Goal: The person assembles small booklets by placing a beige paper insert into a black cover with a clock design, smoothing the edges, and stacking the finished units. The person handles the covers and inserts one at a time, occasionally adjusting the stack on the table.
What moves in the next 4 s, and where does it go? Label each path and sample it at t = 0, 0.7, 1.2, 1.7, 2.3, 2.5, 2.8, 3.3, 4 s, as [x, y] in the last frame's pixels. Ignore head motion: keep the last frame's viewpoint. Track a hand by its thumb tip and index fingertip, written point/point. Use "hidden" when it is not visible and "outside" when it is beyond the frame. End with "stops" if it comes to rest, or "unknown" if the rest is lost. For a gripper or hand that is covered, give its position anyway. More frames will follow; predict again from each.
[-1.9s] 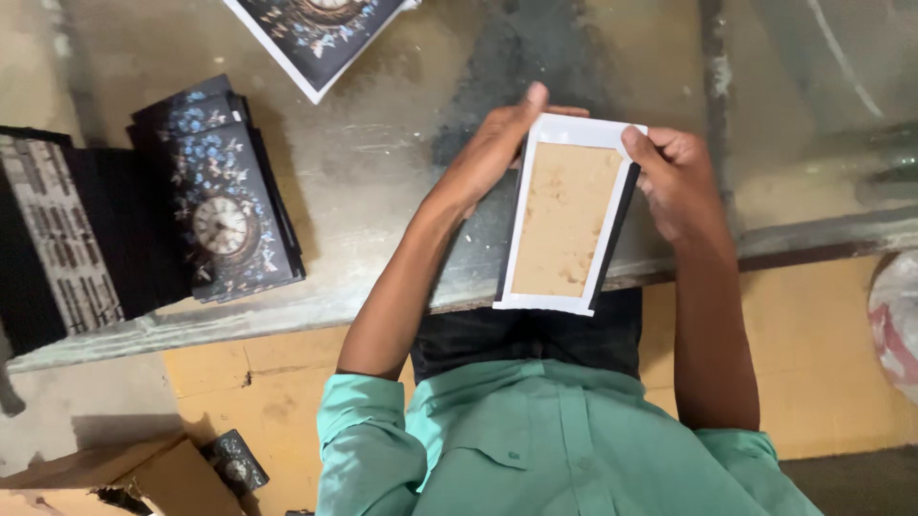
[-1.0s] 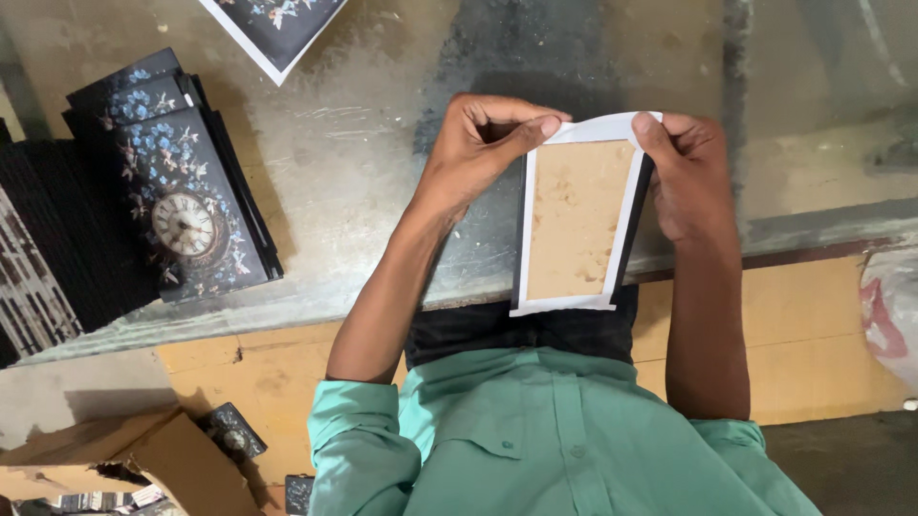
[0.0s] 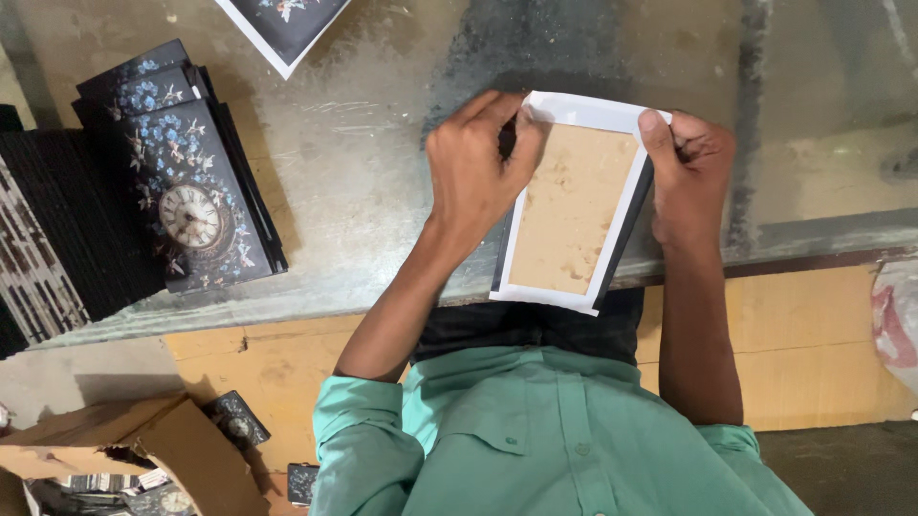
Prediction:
left hand: [527, 115]/[528, 102] [529, 111]/[545, 126] [510, 104]/[529, 87] [521, 119]/[532, 100] [562, 129]/[560, 108] [563, 126]/[568, 105] [552, 124]/[561, 88] [544, 120]/[548, 96] [534, 107]/[551, 97]
right hand: [647, 118]/[632, 139] [655, 120]/[639, 141] [654, 97]/[640, 111] [656, 97]/[637, 110] [667, 122]/[650, 136] [660, 116]/[641, 128] [653, 122]/[638, 130] [652, 91]/[632, 103] [653, 122]/[645, 118]

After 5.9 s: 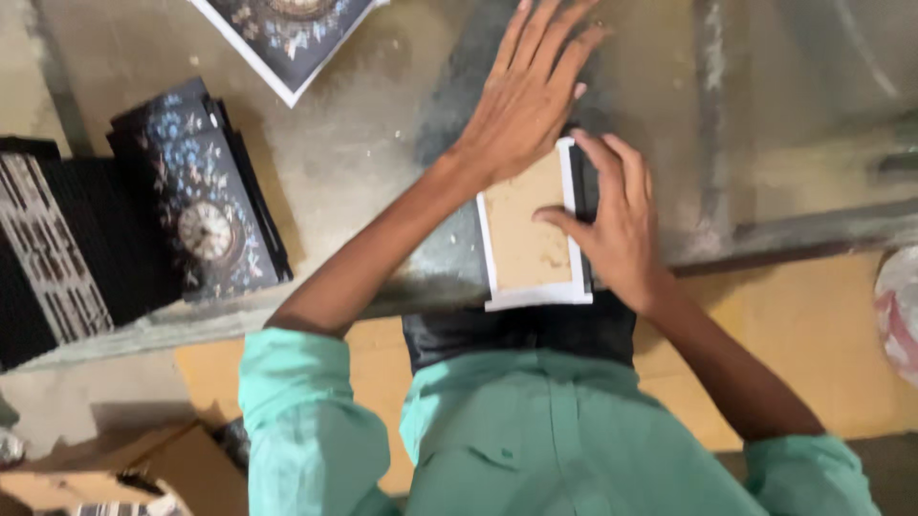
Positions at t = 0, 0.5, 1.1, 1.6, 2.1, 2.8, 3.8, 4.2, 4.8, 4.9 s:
black clock-print cover with beige board: [532, 222] [527, 220] [514, 214] [509, 222] [507, 225] [554, 203] [534, 214] [541, 221] [495, 243] [493, 249]
left hand: [574, 73]/[596, 18] [553, 65]/[552, 37] [352, 164]/[386, 78] [458, 186]/[476, 140] [564, 116]/[513, 108] [497, 175]/[523, 159] [488, 151]/[493, 137] [495, 148]/[500, 131] [472, 199]/[480, 148] [480, 216]/[488, 157]
right hand: [537, 211]/[589, 128] [526, 257]/[595, 145] [506, 272]/[543, 168] [494, 269]/[545, 173] [495, 280]/[569, 178] [636, 158]/[605, 163] [620, 138]/[600, 141] [602, 130]/[595, 124] [557, 182]/[551, 163] [556, 184]/[552, 166]

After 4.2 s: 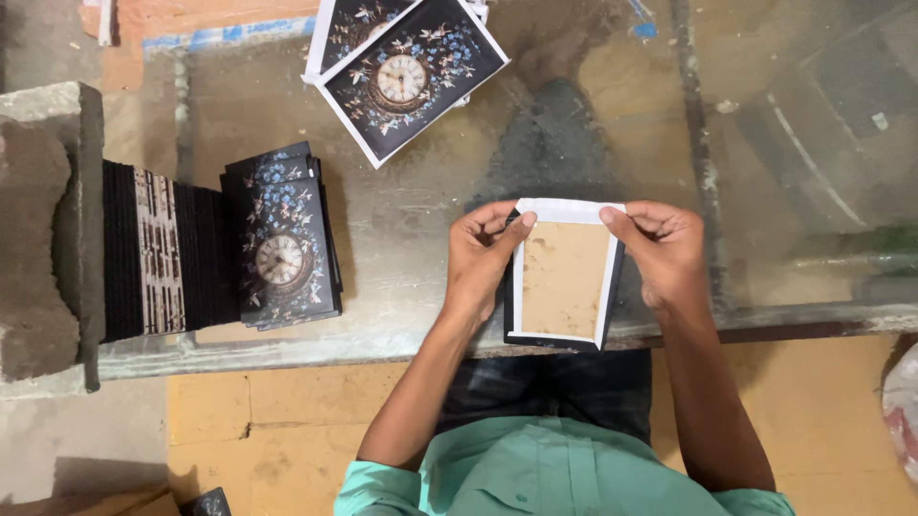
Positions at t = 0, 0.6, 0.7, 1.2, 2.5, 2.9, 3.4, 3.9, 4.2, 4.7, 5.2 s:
black clock-print cover with beige board: [564, 275] [522, 296] [520, 302] [519, 297] [506, 292] [512, 293] [440, 325] [277, 259] stops
black clock-print cover with beige board: [412, 77] [412, 77] [412, 77] [412, 77] [412, 77] [412, 77] [412, 77] [412, 77] [478, 92] [499, 273] [500, 256]
left hand: [533, 215]/[536, 206] [505, 258]/[516, 219] [510, 273]/[522, 227] [513, 265]/[525, 239] [544, 205]/[535, 173] [518, 268]/[500, 218] [407, 386]/[402, 374] [376, 187]/[353, 121] [412, 182]/[437, 127] [469, 263]/[494, 237] [469, 254]/[478, 240]
right hand: [611, 214]/[605, 210] [573, 256]/[569, 240] [572, 257]/[569, 243] [534, 286]/[531, 228] [503, 332]/[582, 244] [514, 331]/[576, 245] [644, 271]/[658, 243] [585, 274]/[592, 246] [630, 255]/[656, 210] [551, 250]/[545, 224] [513, 284]/[521, 221]

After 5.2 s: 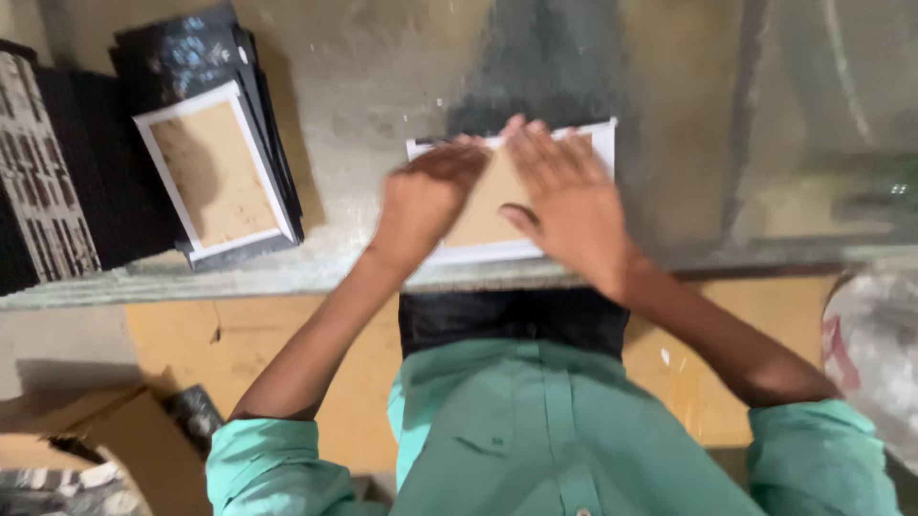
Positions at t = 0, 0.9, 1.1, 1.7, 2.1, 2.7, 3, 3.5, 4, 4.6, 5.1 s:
black clock-print cover with beige board: [509, 193] [539, 258] [534, 265] [590, 167] [601, 183] [619, 232] [593, 234] [574, 230] [553, 229] [549, 241] [536, 237]
left hand: [460, 175]/[471, 157] [453, 211]/[502, 84] [493, 220]/[552, 166] [464, 175]/[479, 150] [548, 115]/[523, 85] [547, 171]/[553, 154] [507, 148]/[542, 162] [540, 163]/[551, 136] [522, 208]/[537, 165] [533, 91]/[544, 68] [619, 114]/[644, 85]
right hand: [511, 212]/[525, 135] [600, 236]/[593, 204] [593, 220]/[586, 178] [600, 196]/[654, 112] [542, 217]/[638, 98] [639, 146]/[607, 155] [612, 170]/[597, 164] [606, 174]/[599, 154] [552, 234]/[571, 150] [534, 228]/[543, 185] [527, 220]/[649, 148]

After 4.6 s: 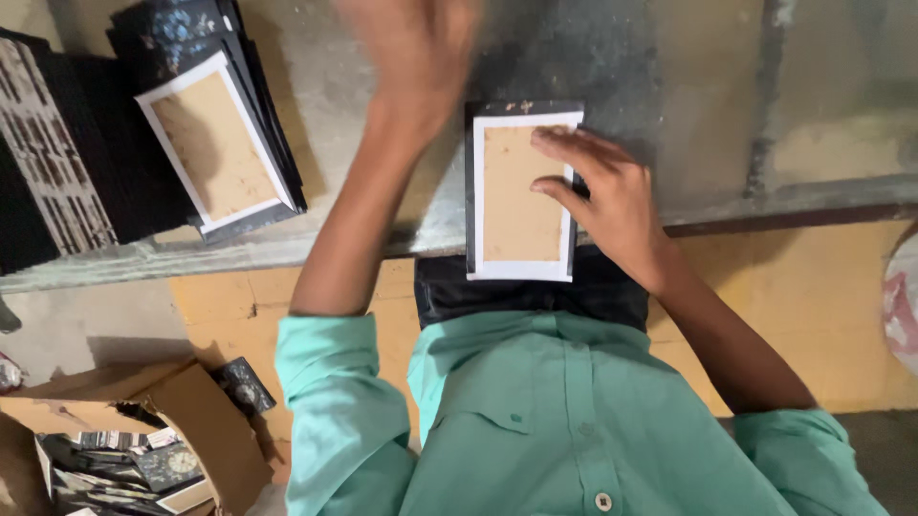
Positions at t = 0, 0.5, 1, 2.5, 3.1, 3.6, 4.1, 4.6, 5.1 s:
black clock-print cover with beige board: [524, 193] [518, 191] [523, 192] [578, 184] [552, 191] [542, 195] [536, 187] [528, 203] [510, 182]
left hand: [528, 31]/[541, 4] [627, 52]/[656, 15] [565, 106]/[549, 96] [544, 126]/[553, 103] [508, 127]/[524, 109] [524, 173]/[542, 139] [586, 49]/[605, 9] [665, 71]/[706, 32] [546, 141]/[523, 94]
right hand: [535, 187]/[543, 138] [529, 178]/[661, 89] [536, 227]/[663, 133] [658, 113]/[627, 114] [613, 133]/[616, 116] [554, 204]/[563, 118] [543, 188]/[560, 138] [532, 189]/[682, 104] [514, 242]/[622, 122]

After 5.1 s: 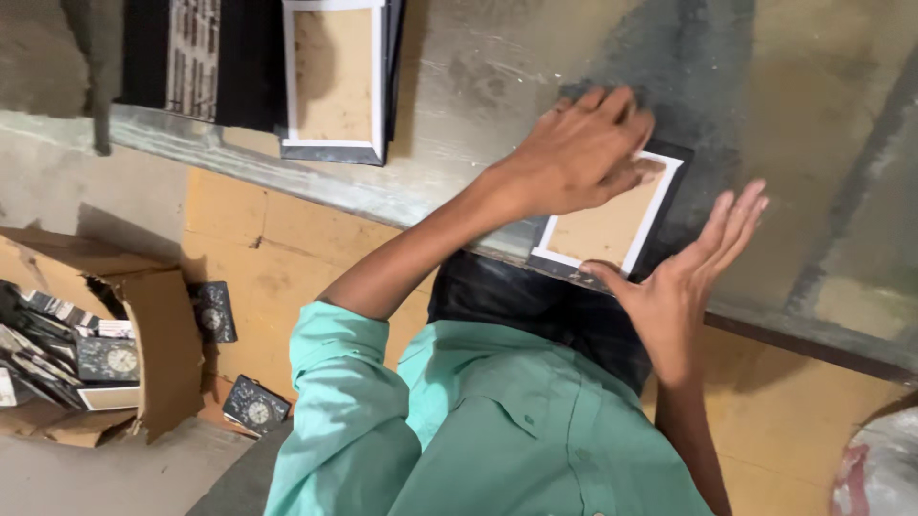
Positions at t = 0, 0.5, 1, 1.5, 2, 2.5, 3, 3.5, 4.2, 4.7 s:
black clock-print cover with beige board: [608, 209] [570, 247] [342, 78] [345, 55] stops
left hand: [643, 189]/[636, 141] [555, 290]/[589, 264] [406, 156]/[353, 92] outside outside outside outside outside stops
right hand: [576, 266]/[732, 196] [771, 262]/[875, 257] [744, 236]/[827, 220] [752, 232]/[810, 212] [744, 238]/[788, 220] [749, 245]/[794, 227] [751, 210]/[781, 189] outside outside outside

